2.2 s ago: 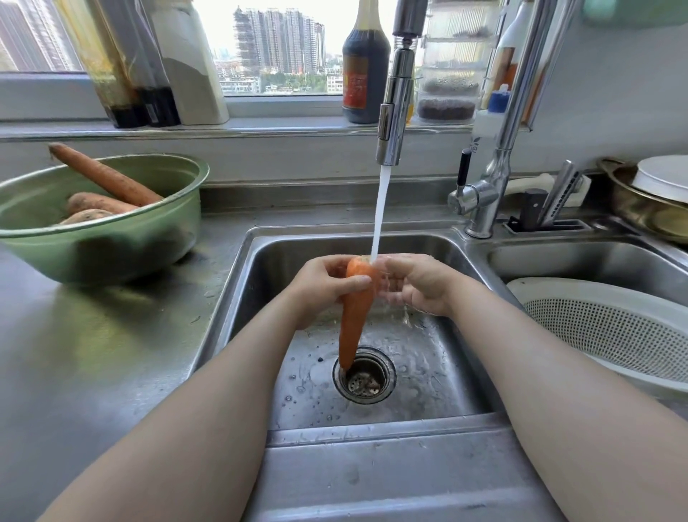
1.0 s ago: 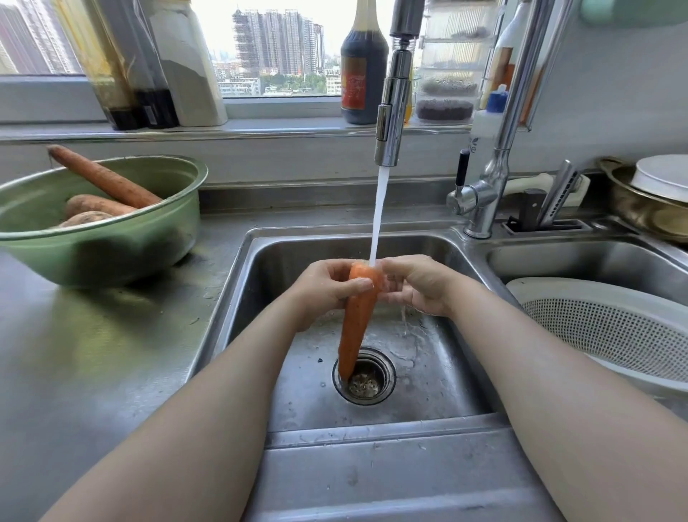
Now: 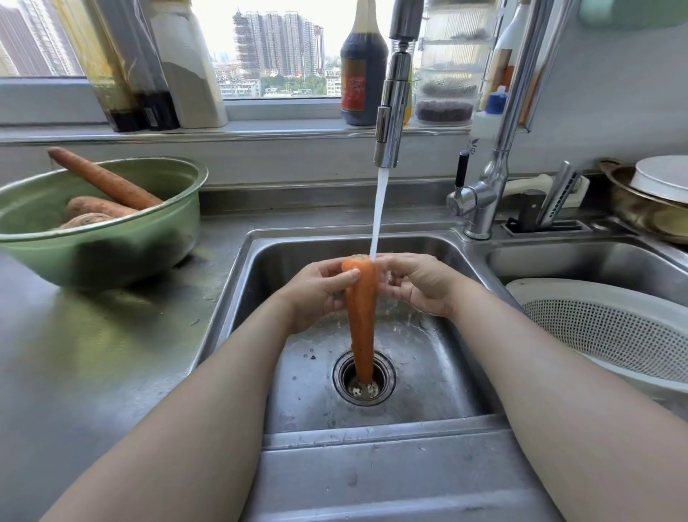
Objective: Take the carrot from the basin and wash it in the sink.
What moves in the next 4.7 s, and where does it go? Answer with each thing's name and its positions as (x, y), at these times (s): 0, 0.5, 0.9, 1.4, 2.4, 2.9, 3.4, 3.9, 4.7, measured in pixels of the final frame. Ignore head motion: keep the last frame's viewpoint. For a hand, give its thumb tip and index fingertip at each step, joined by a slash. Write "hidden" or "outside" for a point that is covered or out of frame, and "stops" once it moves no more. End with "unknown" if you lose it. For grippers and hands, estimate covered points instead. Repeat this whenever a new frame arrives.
smooth orange carrot: (361, 314) (361, 321) (384, 316) (380, 310) (378, 306) (376, 300) (365, 298) (356, 292) (385, 307)
left hand: (361, 277)/(368, 268) (360, 277)/(367, 268) (362, 267)/(363, 276) (345, 262)/(347, 279) (345, 273)/(346, 263) (344, 256)/(341, 264) (326, 253)/(320, 265) (314, 262)/(312, 265) (347, 268)/(350, 273)
right hand: (372, 266)/(363, 265) (376, 274)/(367, 272) (368, 285)/(365, 302) (357, 286)/(356, 299) (364, 294)/(364, 312) (370, 289)/(362, 307) (370, 297)/(352, 303) (374, 292)/(354, 297) (373, 287)/(377, 312)

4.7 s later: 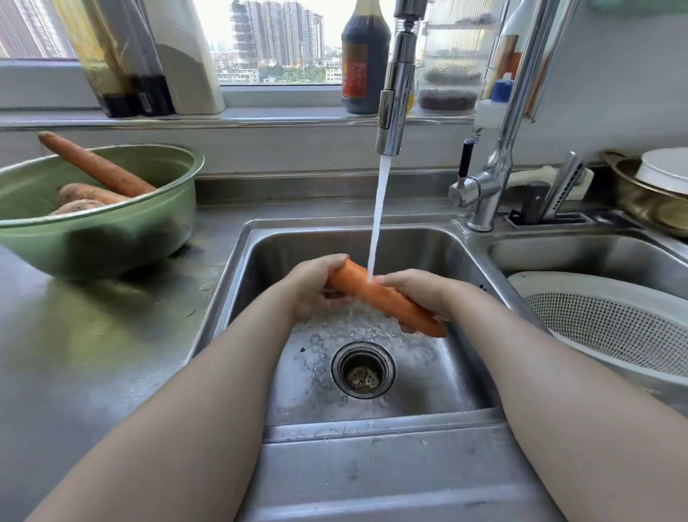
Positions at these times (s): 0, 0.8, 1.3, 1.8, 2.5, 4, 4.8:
smooth orange carrot: (385, 299) (392, 299) (395, 295) (389, 306) (362, 282) (390, 298) (379, 348)
left hand: (347, 259)/(349, 265) (351, 246)/(360, 265) (377, 279)/(390, 256) (358, 242)/(369, 255) (322, 252)/(325, 253) (364, 302)/(369, 290) (346, 360)/(340, 352)
right hand: (373, 279)/(376, 304) (368, 250)/(361, 300) (385, 255)/(364, 273) (374, 248)/(359, 287) (372, 272)/(355, 287) (391, 273)/(396, 305) (378, 371)/(372, 368)

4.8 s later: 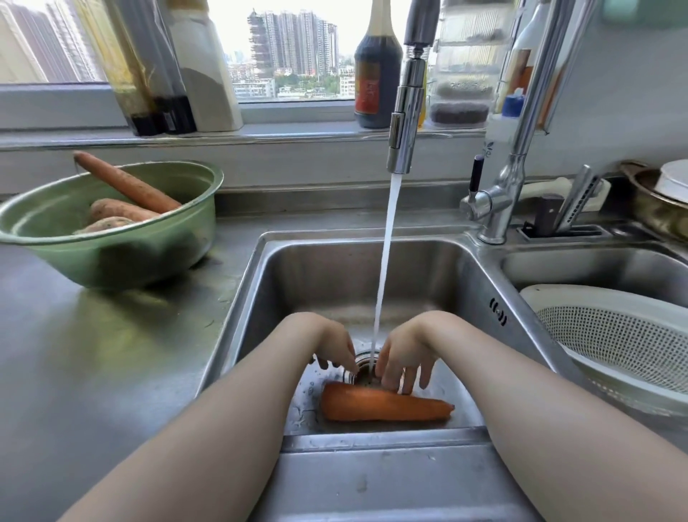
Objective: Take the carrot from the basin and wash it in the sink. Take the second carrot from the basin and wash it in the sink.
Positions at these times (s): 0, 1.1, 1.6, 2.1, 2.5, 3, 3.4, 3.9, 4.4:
dark-spotted carrot with thin root: (107, 225) hidden (88, 215) (157, 137) (337, 262) (361, 307) (362, 315) (368, 326) (379, 331)
left hand: (357, 371)/(351, 362) (87, 230)/(109, 225) (80, 225)/(94, 223) (149, 152)/(151, 123) (327, 257)/(327, 258) (369, 288)/(374, 305) (377, 265)/(388, 304) (371, 263)/(394, 295) (365, 260)/(381, 280)
right hand: (389, 383)/(383, 379) (76, 221)/(132, 211) (66, 216)/(115, 215) (202, 99)/(207, 132) (363, 244)/(352, 263) (402, 270)/(389, 285) (383, 263)/(369, 267) (387, 258)/(372, 266) (366, 277)/(352, 300)

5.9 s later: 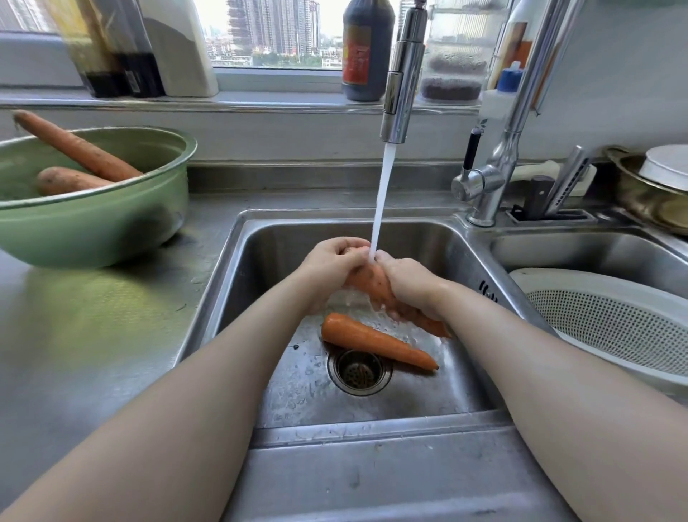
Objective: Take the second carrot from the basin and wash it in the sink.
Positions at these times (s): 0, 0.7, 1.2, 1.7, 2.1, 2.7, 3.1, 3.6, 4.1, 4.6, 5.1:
dark-spotted carrot with thin root: (396, 298) (395, 303) (396, 300) (389, 292) (375, 278) (402, 295) (393, 303) (395, 309) stops
left hand: (365, 252)/(372, 251) (354, 245)/(368, 259) (368, 258)/(374, 261) (363, 240)/(363, 241) (349, 247)/(349, 238) (369, 247)/(377, 244) (358, 247)/(379, 240) (360, 256)/(386, 252) (377, 246)/(389, 250) (360, 260)/(377, 259) (376, 268)/(380, 256)
right hand: (377, 249)/(369, 294) (369, 258)/(367, 303) (379, 255)/(376, 302) (372, 243)/(364, 290) (358, 263)/(372, 291) (392, 252)/(386, 300) (387, 236)/(360, 285) (384, 247)/(361, 262) (384, 243)/(358, 286) (373, 251)/(352, 279) (386, 241)/(361, 285)

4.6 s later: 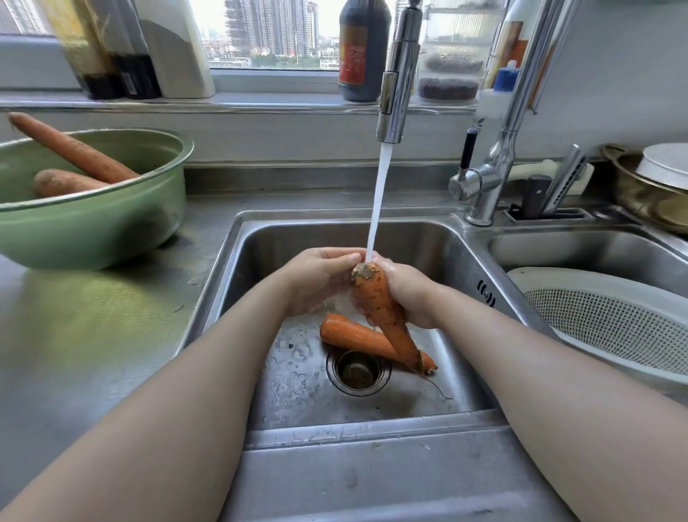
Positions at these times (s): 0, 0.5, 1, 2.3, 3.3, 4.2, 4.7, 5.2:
dark-spotted carrot with thin root: (389, 314) (394, 314) (397, 314) (396, 309) (398, 307) (403, 306) (399, 310) (379, 280)
left hand: (357, 260)/(374, 259) (374, 267)/(378, 256) (370, 253)/(371, 257) (358, 245)/(367, 242) (348, 240)/(361, 257) (362, 238)/(374, 262) (356, 247)/(370, 259) (385, 262)/(393, 287)
right hand: (371, 250)/(350, 279) (384, 240)/(359, 285) (373, 240)/(352, 279) (378, 242)/(357, 272) (374, 241)/(358, 260) (384, 237)/(363, 277) (349, 250)/(343, 271) (411, 224)/(380, 248)

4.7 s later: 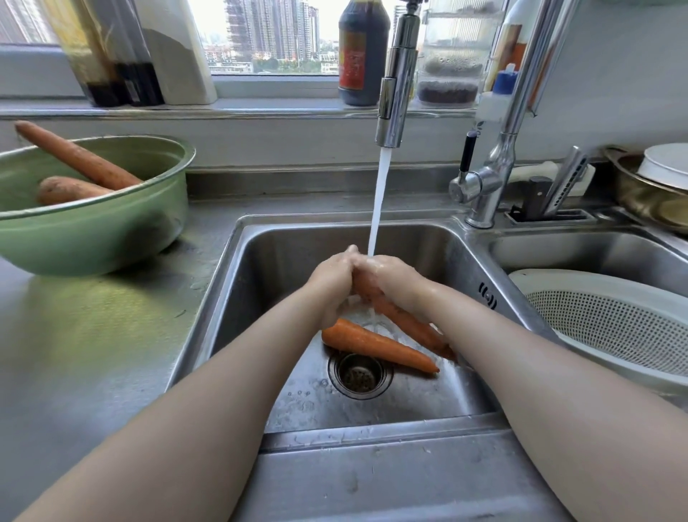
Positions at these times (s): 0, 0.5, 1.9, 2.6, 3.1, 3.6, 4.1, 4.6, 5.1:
dark-spotted carrot with thin root: (400, 313) (380, 283) (398, 296) (404, 298) (403, 298) (386, 315) (401, 315) (398, 310) (394, 313)
left hand: (357, 251)/(371, 262) (386, 266)/(394, 290) (355, 245)/(374, 256) (347, 287)/(357, 282) (354, 289)/(371, 285) (361, 242)/(376, 263) (346, 283)/(353, 299) (355, 329)/(354, 323) (360, 342)/(352, 352)
right hand: (349, 254)/(344, 274) (412, 227)/(381, 252) (386, 325)/(385, 311) (385, 318)/(397, 307) (384, 319)/(392, 306) (376, 344)/(375, 320) (384, 338)/(392, 325) (380, 331)/(390, 327) (377, 336)/(384, 325)

